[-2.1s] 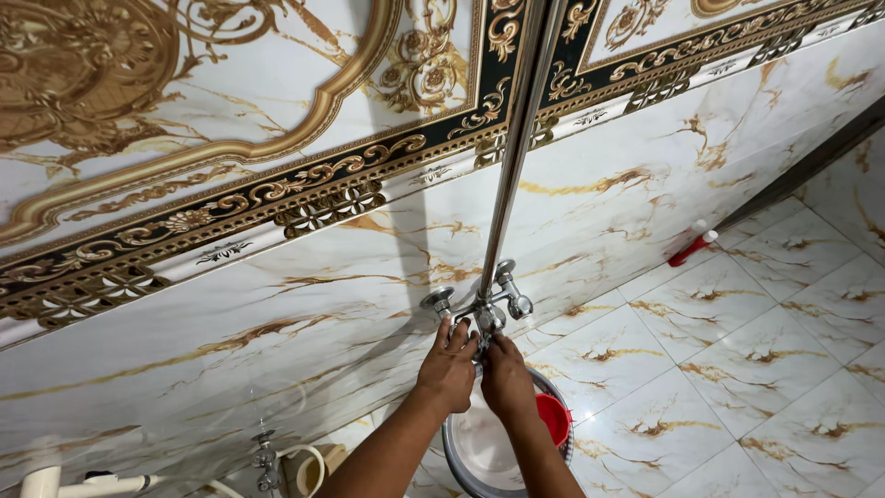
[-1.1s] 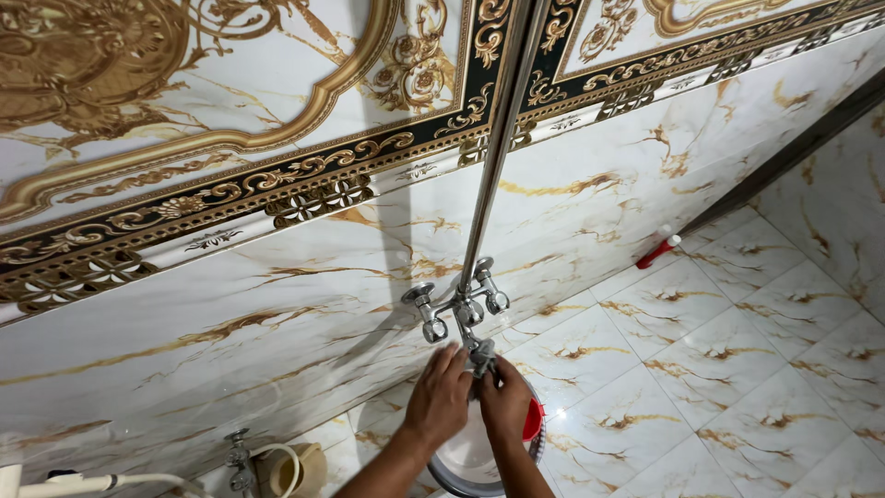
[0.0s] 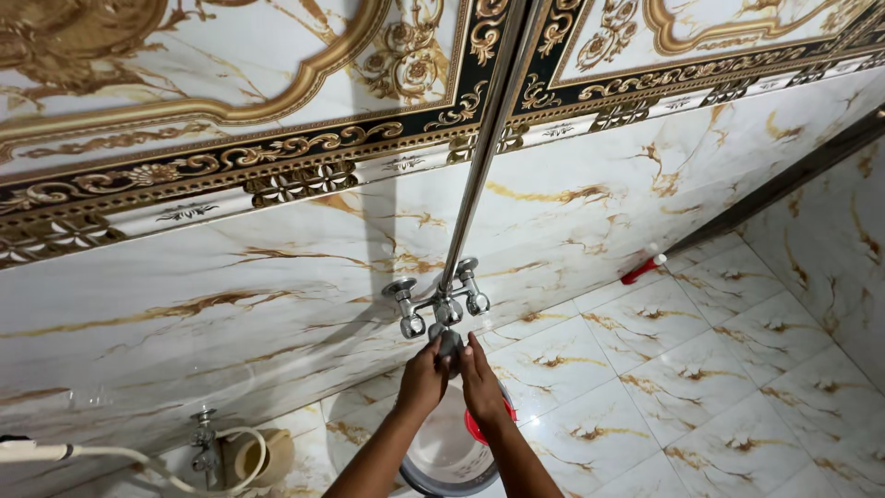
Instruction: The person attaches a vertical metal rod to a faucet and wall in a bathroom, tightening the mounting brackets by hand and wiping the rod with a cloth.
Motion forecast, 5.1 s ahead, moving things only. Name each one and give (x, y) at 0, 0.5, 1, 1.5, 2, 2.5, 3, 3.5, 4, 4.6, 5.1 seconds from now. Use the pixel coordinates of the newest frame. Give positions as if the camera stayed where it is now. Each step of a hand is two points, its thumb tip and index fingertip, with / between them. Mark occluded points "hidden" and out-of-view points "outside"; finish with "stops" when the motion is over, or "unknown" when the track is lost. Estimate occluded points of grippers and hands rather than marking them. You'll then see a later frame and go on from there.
grey cloth: (447, 343) (437, 313) (448, 348) (443, 351) (457, 334) (452, 329) (450, 328) (443, 352) (442, 333) (438, 340) (439, 350)
left hand: (445, 358)/(443, 337) (460, 332)/(430, 307) (455, 369)/(452, 343) (453, 385)/(451, 357) (456, 362)/(463, 331) (455, 349)/(459, 323) (443, 357)/(456, 325) (444, 369)/(450, 345) (445, 363)/(451, 339) (445, 378)/(450, 347) (443, 391)/(451, 359)
right hand: (467, 348)/(470, 332) (483, 357)/(469, 346) (468, 354)/(461, 338) (470, 345)/(473, 326) (471, 348)/(483, 330) (467, 359)/(474, 346) (469, 379)/(465, 342) (456, 370)/(460, 331) (467, 388)/(469, 328) (461, 367)/(446, 332) (467, 358)/(453, 344)

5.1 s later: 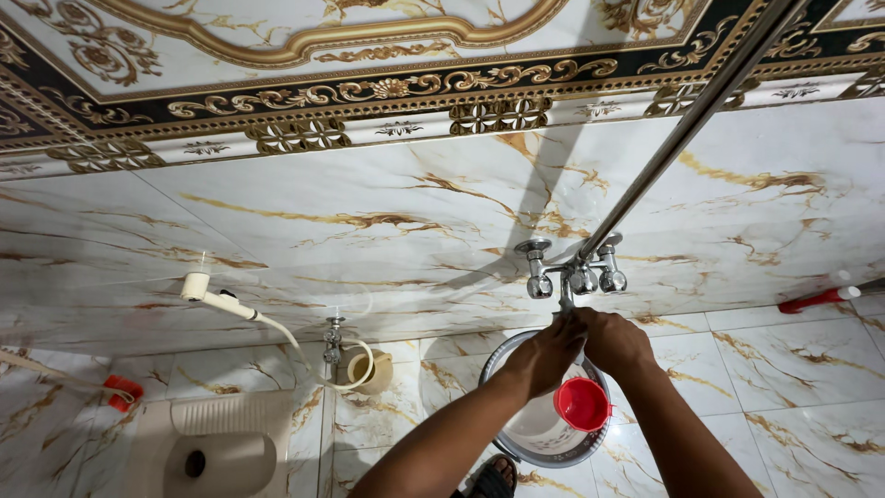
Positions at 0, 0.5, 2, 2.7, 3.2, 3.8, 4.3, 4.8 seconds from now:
grey cloth: (567, 320) (572, 312) (569, 307) (566, 316) (568, 308) (578, 281) (571, 282) (571, 285)
left hand: (564, 360)/(577, 332) (574, 343)/(583, 324) (573, 336)/(580, 311) (575, 353)/(581, 327) (569, 341)/(585, 316) (574, 306)/(576, 275) (572, 295)/(575, 288) (571, 305)/(576, 304)
right hand: (595, 334)/(581, 319) (589, 333)/(578, 323) (586, 316)/(592, 341) (591, 335)/(594, 298) (593, 320)/(609, 280) (612, 324)/(594, 276) (602, 319)/(592, 278) (599, 317)/(583, 283)

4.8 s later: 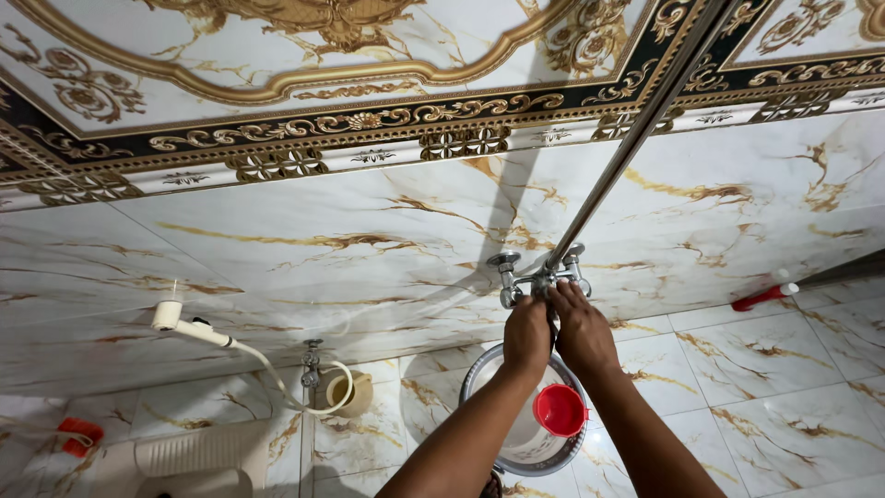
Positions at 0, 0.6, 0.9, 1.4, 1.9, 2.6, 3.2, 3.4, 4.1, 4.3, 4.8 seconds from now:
grey cloth: (541, 289) (543, 299) (544, 316) (532, 299) (533, 312) (535, 262) (536, 257) (539, 276) (546, 282) (541, 301) (511, 284)
left hand: (542, 308)/(547, 307) (541, 323)/(547, 318) (538, 338)/(547, 313) (539, 301)/(537, 302) (533, 314)/(537, 308) (534, 259)/(547, 267) (540, 276)/(539, 272) (535, 287)/(537, 282) (540, 300)/(548, 286) (524, 319)/(541, 307) (490, 298)/(503, 293)
right hand: (568, 318)/(551, 287) (579, 330)/(563, 281) (578, 333)/(562, 279) (579, 330)/(563, 276) (577, 333)/(564, 278) (571, 339)/(564, 283) (569, 337)/(561, 284) (560, 330)/(557, 287) (553, 333)/(562, 287) (558, 329)/(559, 284) (524, 328)/(564, 291)

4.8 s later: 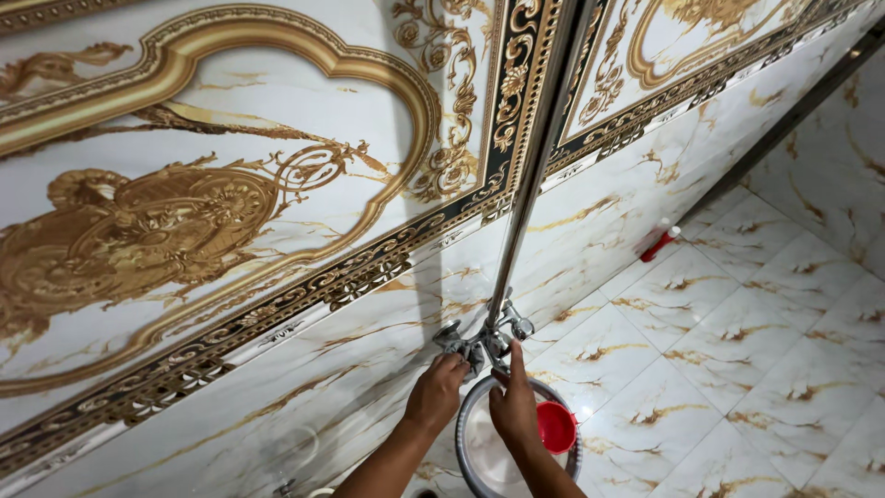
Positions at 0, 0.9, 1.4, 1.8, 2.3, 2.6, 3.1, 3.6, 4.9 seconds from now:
grey cloth: (470, 354) (489, 328) (510, 316) (502, 284) (524, 242) (505, 271) (507, 257) (517, 195) (533, 155)
left hand: (457, 377)/(466, 366) (467, 349)/(478, 317) (482, 330)/(471, 303) (487, 313)/(490, 301) (507, 324)/(505, 276) (503, 313)/(515, 292) (506, 320)/(502, 303) (505, 323)/(501, 305) (523, 289)/(512, 289)
right hand: (499, 391)/(518, 340) (523, 345)/(526, 331) (522, 311)/(517, 309) (493, 313)/(517, 287) (513, 269)/(543, 237) (493, 297)/(508, 274) (490, 276)/(514, 256) (503, 220)/(533, 198) (525, 168)/(569, 116)

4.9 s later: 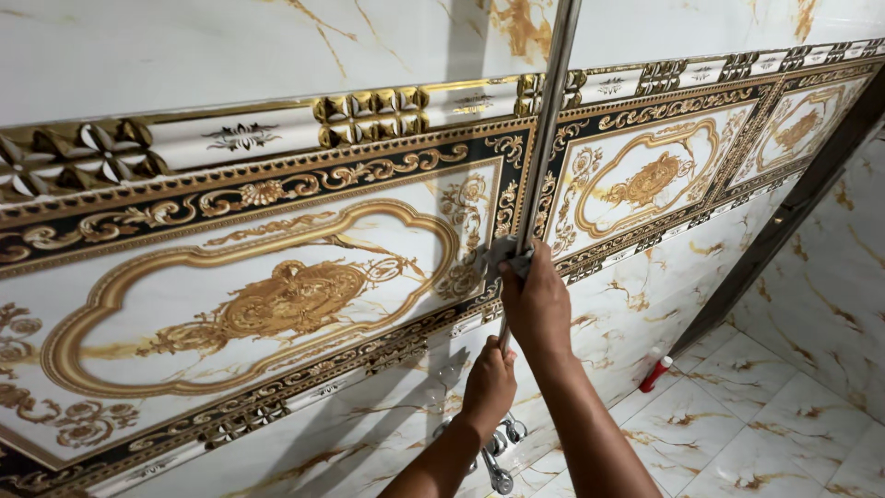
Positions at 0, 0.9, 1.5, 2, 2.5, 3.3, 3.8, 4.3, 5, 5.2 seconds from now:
grey cloth: (509, 259) (511, 256) (510, 276) (520, 188) (501, 297) (524, 167) (505, 241) (520, 131) (496, 242) (515, 131)
left hand: (511, 352)/(504, 353) (513, 353)/(506, 353) (515, 357)/(507, 355) (513, 357)/(505, 355) (526, 343)/(513, 320) (521, 334)/(504, 317) (530, 277)/(543, 269) (525, 288)/(513, 272) (517, 291)/(522, 276) (511, 277)/(513, 271)
right hand: (505, 264)/(526, 242) (513, 261)/(523, 251) (506, 281)/(522, 270) (516, 191)/(543, 190) (497, 299)/(513, 291) (522, 166)/(540, 165) (504, 243)/(522, 239) (522, 125)/(547, 128) (494, 237)/(516, 233) (517, 112)/(520, 133)

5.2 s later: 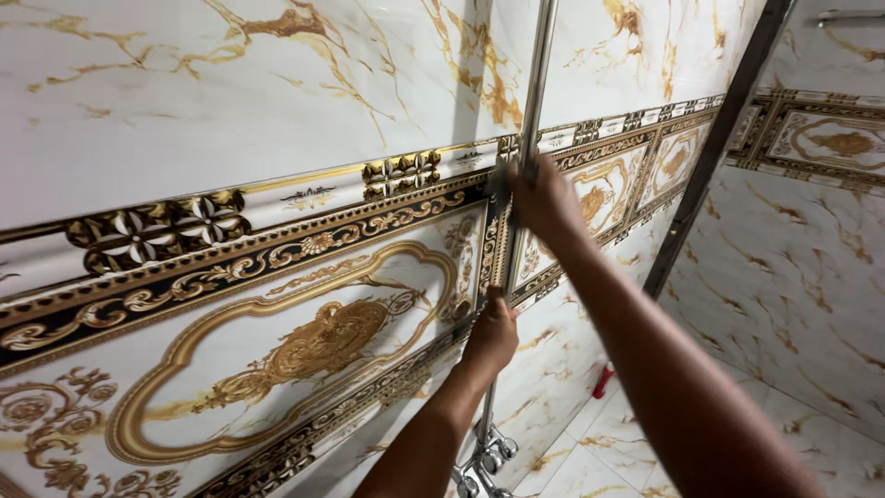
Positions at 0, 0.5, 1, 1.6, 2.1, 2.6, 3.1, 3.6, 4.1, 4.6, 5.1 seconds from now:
grey cloth: (506, 181) (511, 163) (495, 243) (539, 176) (522, 184) (569, 94) (571, 53) (576, 91) (596, 22) (583, 72) (587, 25)
left hand: (504, 302)/(502, 296) (510, 315)/(496, 289) (511, 312)/(500, 298) (521, 243)/(496, 204) (541, 214)/(514, 177) (581, 106)/(546, 70) (583, 64)/(559, 49) (580, 108)/(566, 97) (604, 39)/(593, 23) (584, 81)/(579, 60) (580, 34)/(576, 9)
right hand: (508, 167)/(509, 182) (510, 160)/(527, 161) (495, 239)/(510, 237) (559, 194)/(580, 155) (558, 199)/(543, 182) (544, 152)/(543, 125) (529, 151)/(550, 115) (531, 151)/(547, 130) (539, 143)/(540, 137) (531, 147)/(548, 127) (539, 75)/(551, 68)

